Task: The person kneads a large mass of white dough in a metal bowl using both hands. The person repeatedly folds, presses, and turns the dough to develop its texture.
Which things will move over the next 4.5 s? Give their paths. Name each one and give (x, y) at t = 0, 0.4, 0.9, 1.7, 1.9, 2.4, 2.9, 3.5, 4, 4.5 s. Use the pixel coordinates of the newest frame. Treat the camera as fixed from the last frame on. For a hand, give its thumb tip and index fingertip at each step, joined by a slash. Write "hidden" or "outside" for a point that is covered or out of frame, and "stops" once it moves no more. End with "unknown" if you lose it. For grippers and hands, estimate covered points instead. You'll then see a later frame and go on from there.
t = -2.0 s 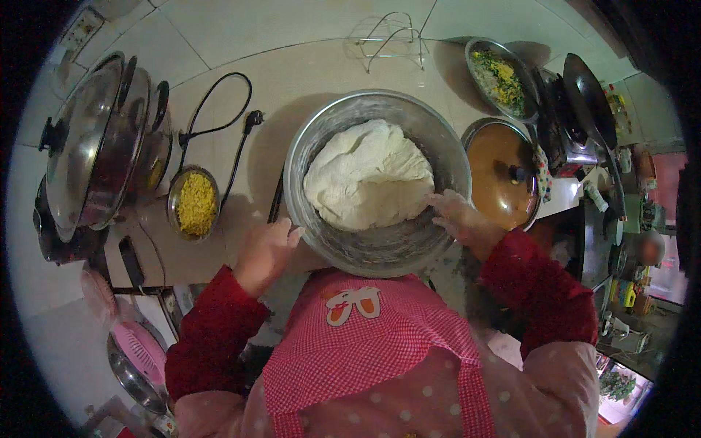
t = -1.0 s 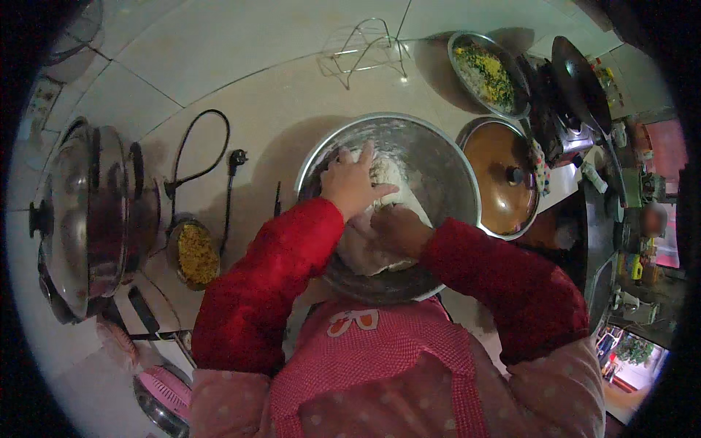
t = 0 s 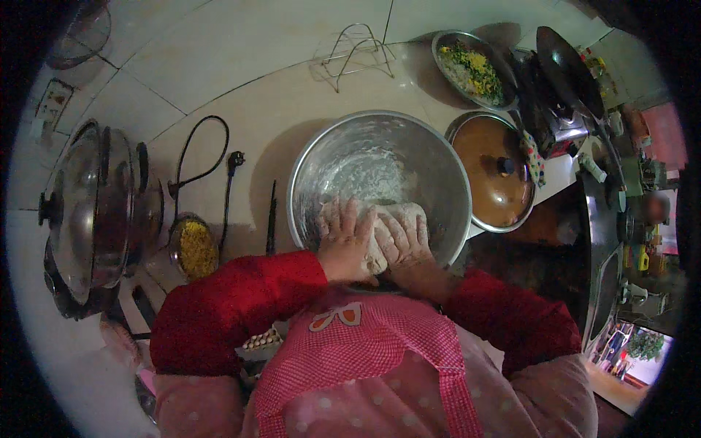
white dough: (375, 234) (377, 212) (376, 219) (379, 220) (380, 214) (383, 240) stops
left hand: (368, 267)/(368, 206) (366, 187)/(367, 167) (374, 225)/(367, 176) (373, 206)/(369, 180) (379, 190)/(366, 162) (368, 270)/(372, 255) (373, 265)/(381, 252) (378, 269)/(383, 256) (378, 274)/(383, 255) (387, 265)/(400, 229)
right hand: (374, 263)/(378, 224) (382, 196)/(387, 163) (390, 223)/(382, 169) (386, 198)/(385, 176) (376, 192)/(385, 164) (395, 275)/(394, 261) (390, 191)/(384, 186) (409, 202)/(399, 200) (383, 207)/(379, 206) (426, 197)/(419, 189)

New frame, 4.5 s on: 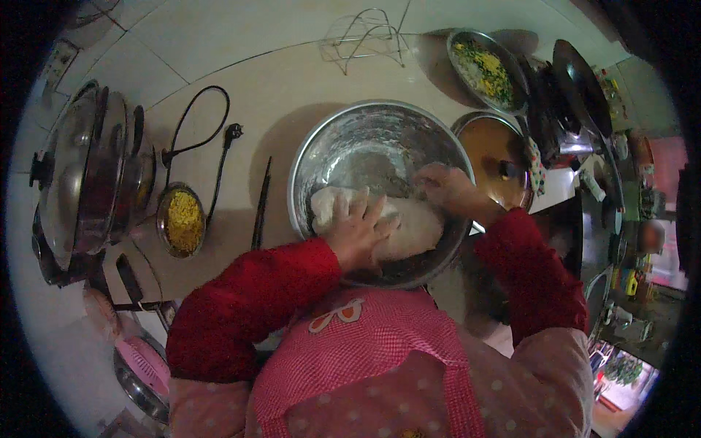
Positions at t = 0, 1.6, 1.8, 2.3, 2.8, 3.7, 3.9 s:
white dough: (379, 222) (359, 193) (353, 194) (354, 196) (355, 196) stops
left hand: (379, 252)/(396, 217) (369, 171)/(350, 134) (369, 186)/(359, 142) (362, 179)/(356, 145) (364, 178)/(355, 143) (386, 158)/(371, 125) (383, 174)/(383, 145)
right hand: (425, 188)/(420, 180) (329, 225)/(330, 205) (350, 230)/(342, 213) (394, 200)/(397, 189) (403, 190)/(402, 180) (351, 219)/(348, 203) (352, 231)/(353, 218)

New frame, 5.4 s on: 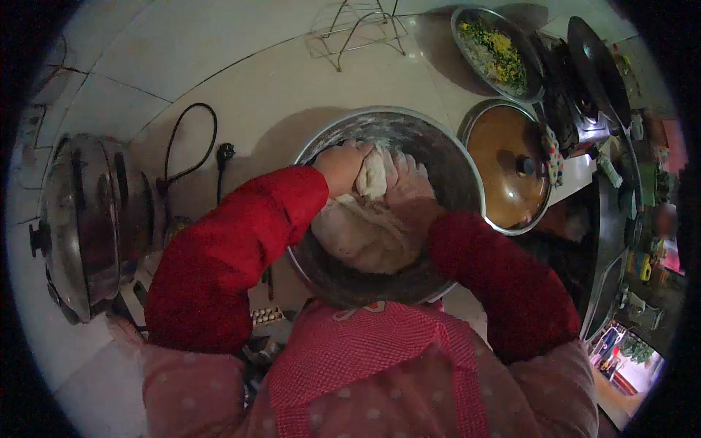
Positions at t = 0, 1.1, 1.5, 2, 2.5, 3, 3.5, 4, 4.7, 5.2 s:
white dough: (369, 211) (378, 211) (381, 224) (381, 221) (383, 202) (392, 186) (393, 186) (374, 187) (364, 234) (373, 205)
large metal mixing bowl: (384, 206) (384, 206) (384, 206) (384, 206) (383, 198) (396, 198) stops
left hand: (360, 187)/(368, 147) (379, 192)/(373, 155) (383, 258)/(381, 184) (369, 216)/(368, 189) (363, 223)/(373, 168) (386, 206)/(361, 174) (382, 190)/(359, 155) (401, 176)/(396, 136) (347, 269)/(346, 208) (360, 207)/(373, 146)
right hand: (373, 192)/(388, 149) (385, 181)/(387, 155) (397, 226)/(398, 171) (379, 239)/(383, 198) (424, 227)/(418, 218) (405, 177)/(408, 175) (403, 188)/(417, 162) (361, 224)/(366, 196) (367, 236)/(354, 195) (367, 211)/(375, 164)

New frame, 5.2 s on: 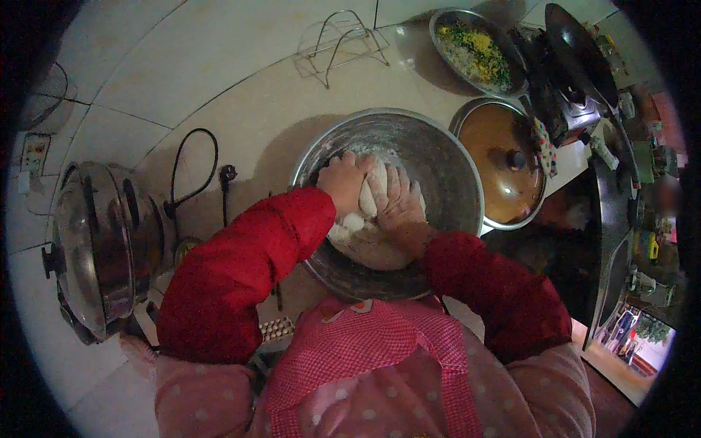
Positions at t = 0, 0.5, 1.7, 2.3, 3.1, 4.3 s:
white dough: (373, 212) (387, 230) (394, 242) (397, 201) (386, 194) (352, 171)
large metal mixing bowl: (387, 204) (387, 204) (387, 204) (387, 204) (387, 204) (362, 181)
left hand: (361, 216)/(369, 156) (401, 260)/(397, 185) (374, 264)/(369, 199) (384, 218)/(369, 166) (400, 233)/(369, 182) (281, 180)/(273, 184)
right hand: (369, 219)/(372, 174) (411, 217)/(398, 163) (428, 260)/(409, 194) (430, 206)/(420, 154) (387, 215)/(387, 175) (371, 182)/(398, 143)

